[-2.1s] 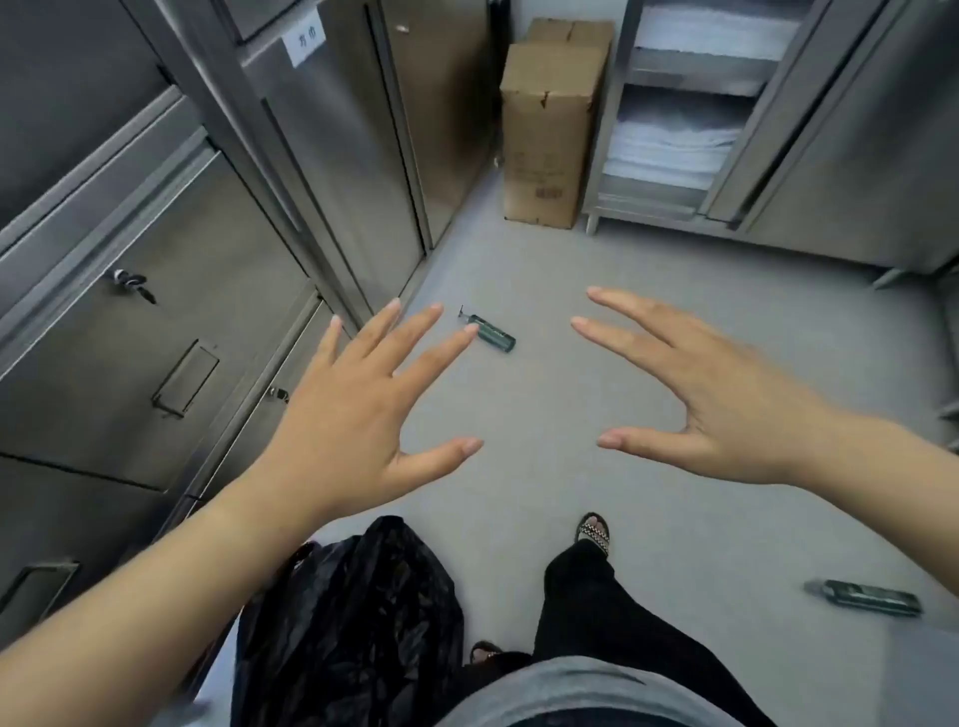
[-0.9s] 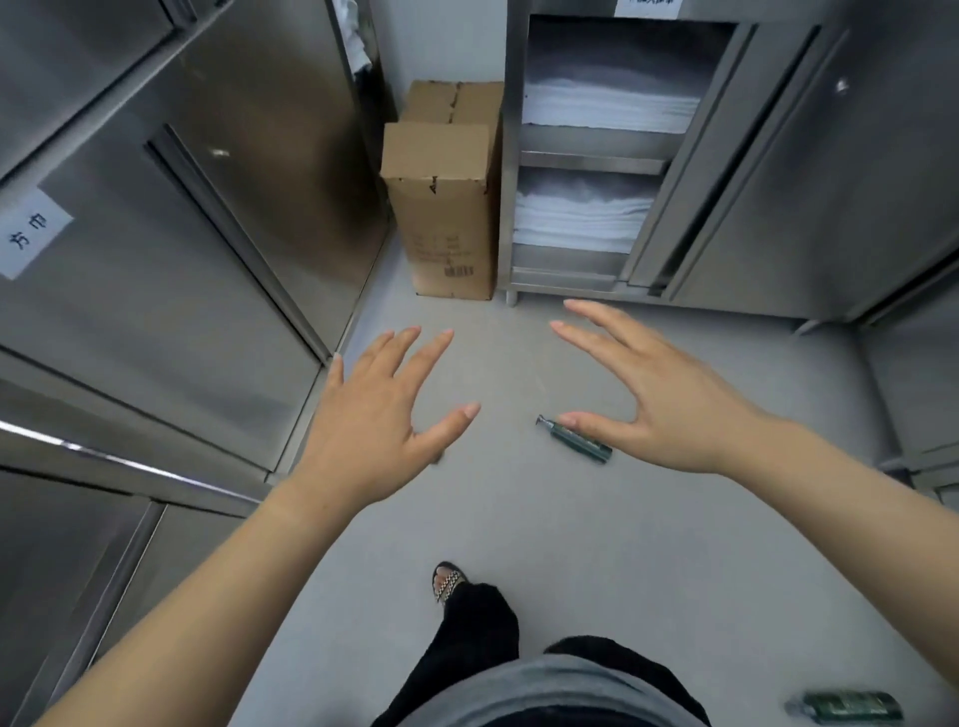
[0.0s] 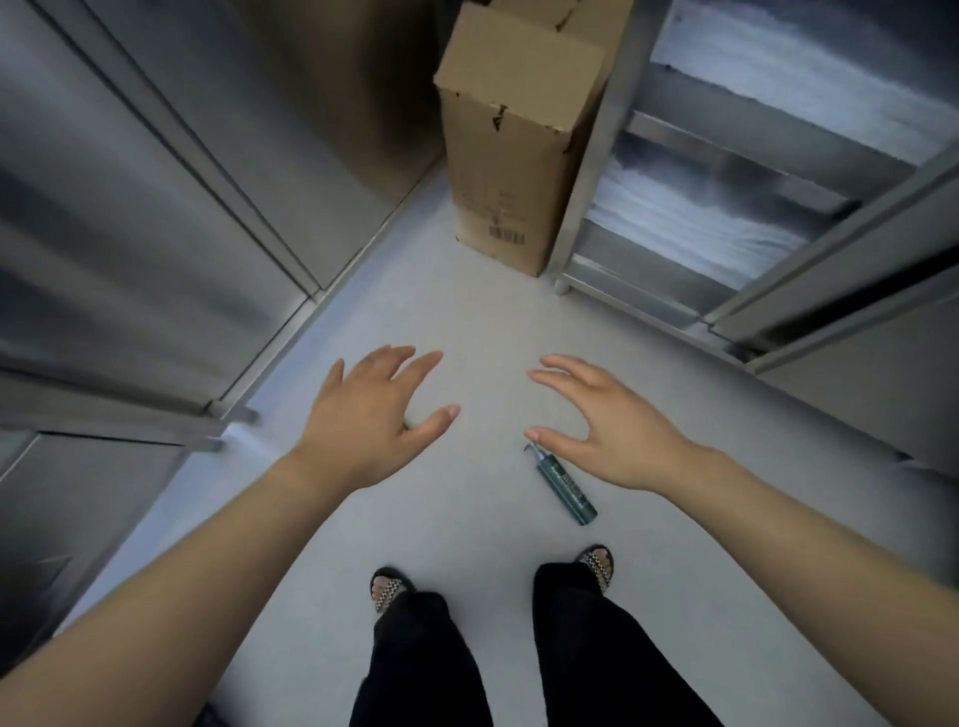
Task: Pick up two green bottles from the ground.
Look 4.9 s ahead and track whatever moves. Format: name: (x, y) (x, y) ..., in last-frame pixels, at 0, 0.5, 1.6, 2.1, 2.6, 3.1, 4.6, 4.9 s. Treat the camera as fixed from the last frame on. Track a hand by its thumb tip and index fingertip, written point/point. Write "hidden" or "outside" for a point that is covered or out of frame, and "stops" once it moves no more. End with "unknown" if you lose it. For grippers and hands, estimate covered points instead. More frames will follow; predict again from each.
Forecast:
green pump bottle: (388, 422) (388, 422) (388, 422) (388, 422) (386, 420) (398, 448) (369, 487) (245, 514)
green pump bottle: (565, 487) (565, 487) (542, 469) (508, 454) (464, 448) (465, 456) (437, 479) (348, 508)
left hand: (453, 403)/(438, 347) (496, 436)/(489, 407) (495, 452)/(490, 428) (460, 435)/(465, 412) (401, 420)/(389, 407) (412, 461)/(404, 444) (373, 481)/(356, 440) (257, 507)/(214, 427)
right hand: (526, 432)/(528, 370) (534, 441)/(541, 418) (528, 458)/(539, 433) (495, 445)/(508, 416) (451, 442)/(458, 410) (452, 450)/(459, 418) (415, 466)/(433, 410) (317, 479)/(345, 375)

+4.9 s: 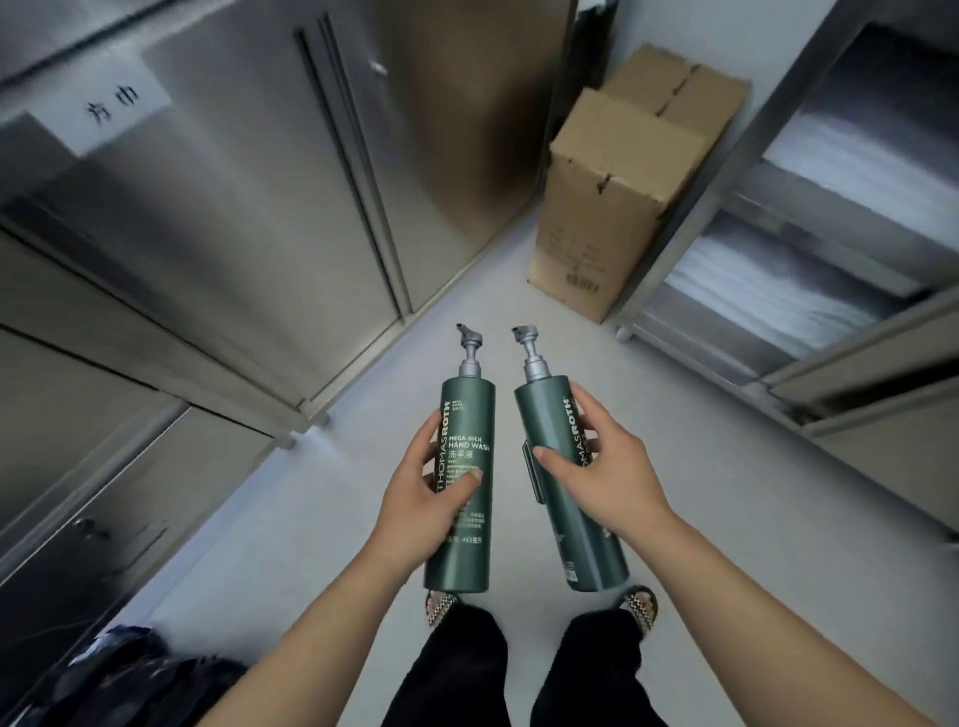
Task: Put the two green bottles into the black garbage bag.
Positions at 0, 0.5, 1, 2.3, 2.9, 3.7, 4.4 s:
green pump bottle: (462, 477) (388, 395) (364, 485) outside outside outside outside
green pump bottle: (569, 477) (534, 396) (491, 401) outside outside outside outside
left hand: (477, 471)/(447, 404) (405, 393)/(332, 315) (387, 484)/(261, 456) unknown
right hand: (533, 453)/(562, 374) (489, 371)/(509, 259) (443, 410)/(397, 296) outside unknown

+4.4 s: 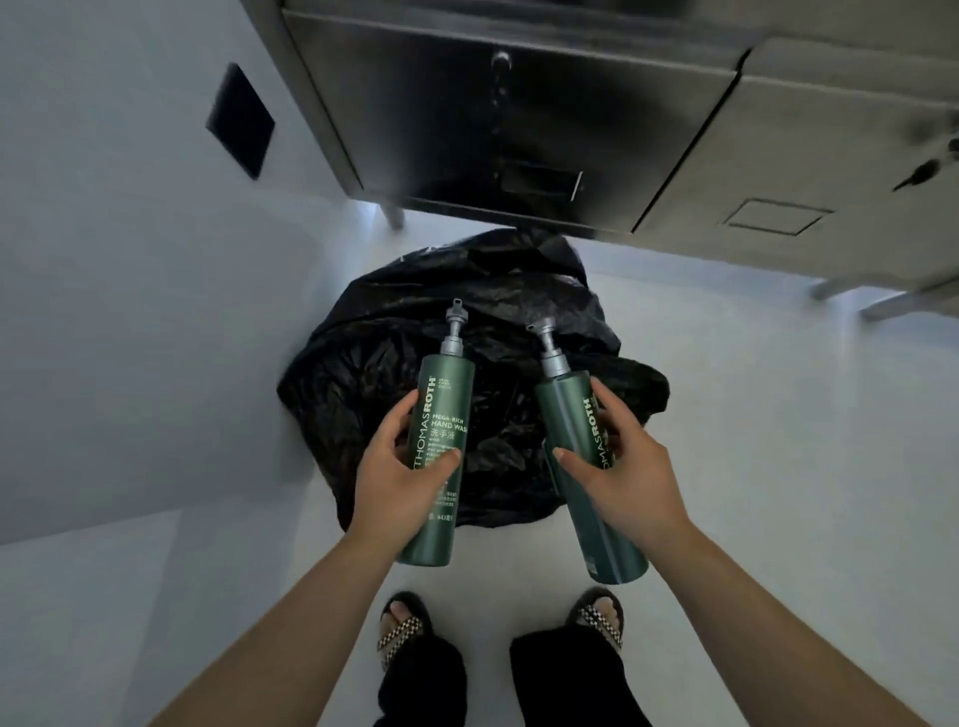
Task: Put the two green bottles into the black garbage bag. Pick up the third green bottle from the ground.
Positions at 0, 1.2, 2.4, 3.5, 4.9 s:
green pump bottle: (436, 453) (472, 420) stops
green pump bottle: (589, 471) (492, 412) stops
left hand: (458, 451)/(422, 385) (453, 414)/(431, 366) unknown
right hand: (554, 451)/(589, 373) (524, 463)/(544, 414) unknown

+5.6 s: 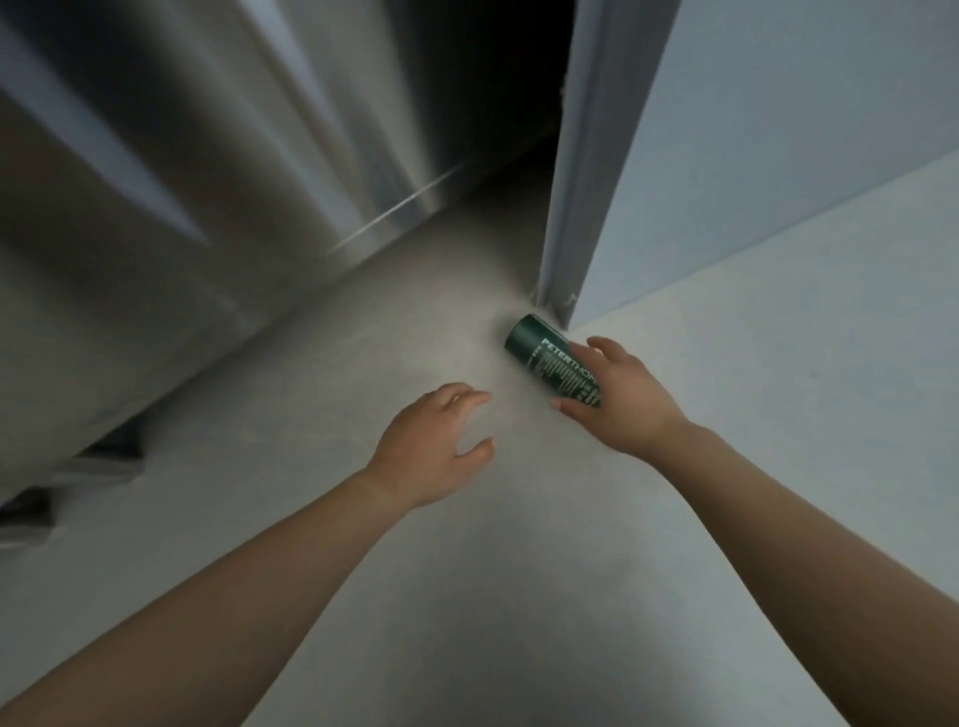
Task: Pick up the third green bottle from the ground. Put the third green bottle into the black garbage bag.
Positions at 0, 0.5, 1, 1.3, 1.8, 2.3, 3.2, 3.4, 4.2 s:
green pump bottle: (562, 364) (565, 400) (562, 427) (737, 480) hidden hidden hidden hidden hidden
left hand: (494, 439)/(486, 390) (466, 508)/(449, 431) (432, 488)/(423, 418) (300, 513)/(298, 307) unknown
right hand: (555, 397)/(571, 337) (563, 440)/(577, 375) (541, 426)/(579, 364) unknown

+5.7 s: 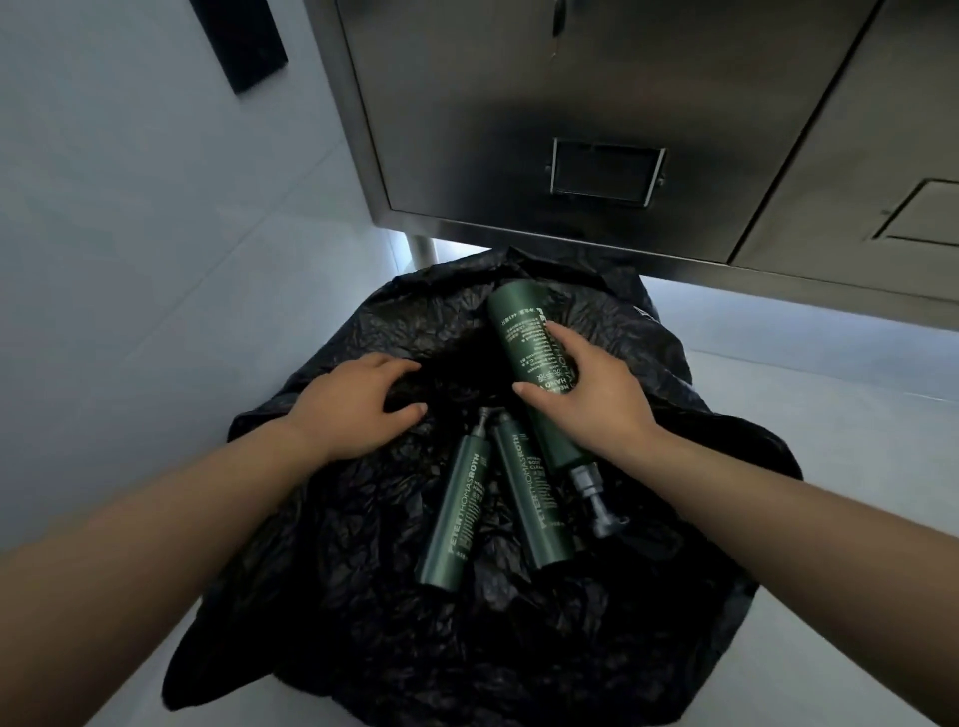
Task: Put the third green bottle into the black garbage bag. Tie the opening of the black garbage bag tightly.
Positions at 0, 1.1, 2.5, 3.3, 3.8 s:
green pump bottle: (544, 382) (546, 495) (499, 523) stops
black garbage bag: (487, 502) (487, 502) (487, 502) (508, 455) (568, 467)
left hand: (427, 406)/(420, 359) (455, 566)/(456, 492) (431, 484)/(427, 434) (539, 369)/(535, 323) (552, 314)/(553, 308)
right hand: (515, 386)/(546, 317) (518, 496)/(538, 426) (575, 409)/(575, 396) (627, 326)/(623, 326) (747, 270)/(744, 278)

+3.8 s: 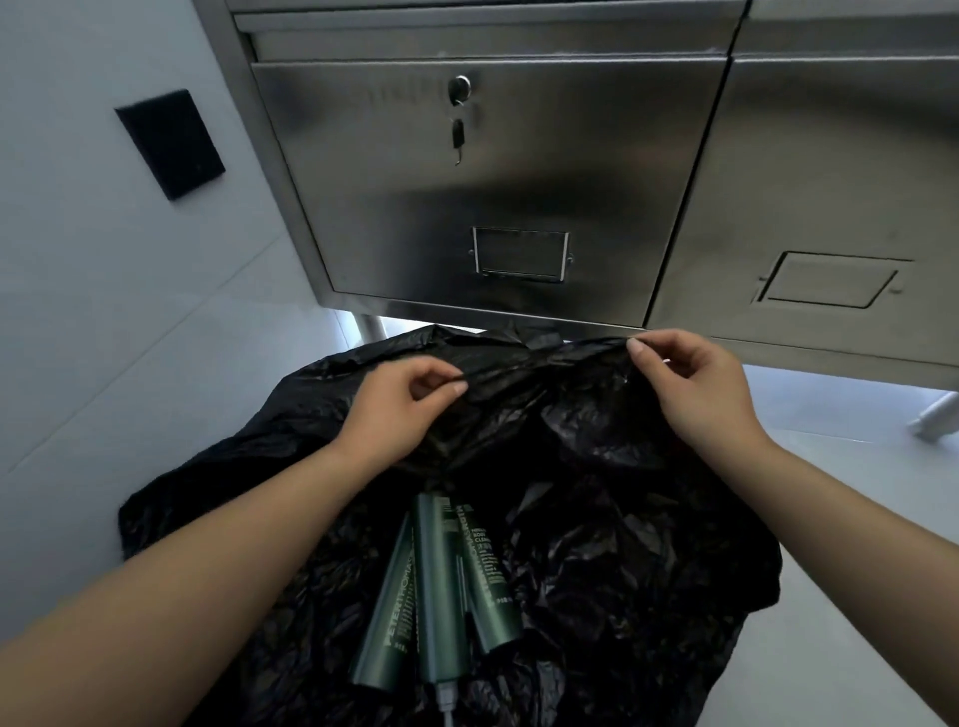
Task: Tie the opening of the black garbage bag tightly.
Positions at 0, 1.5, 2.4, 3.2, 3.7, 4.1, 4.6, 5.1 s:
black garbage bag: (465, 540) (423, 570) (364, 558) (434, 559) (425, 562) (417, 531) (32, 62) (359, 136)
left hand: (464, 386)/(463, 380) (366, 494)/(370, 497) (211, 498)/(208, 503) (187, 668)/(187, 654) outside/(131, 714) (228, 535)/(229, 499) outside (410, 144)/(381, 45)
right hand: (629, 338)/(626, 346) (431, 496)/(432, 491) (253, 531)/(253, 460) (308, 540)/(297, 518) (305, 514)/(297, 492) (405, 322)/(398, 304) outside (614, 5)/outside

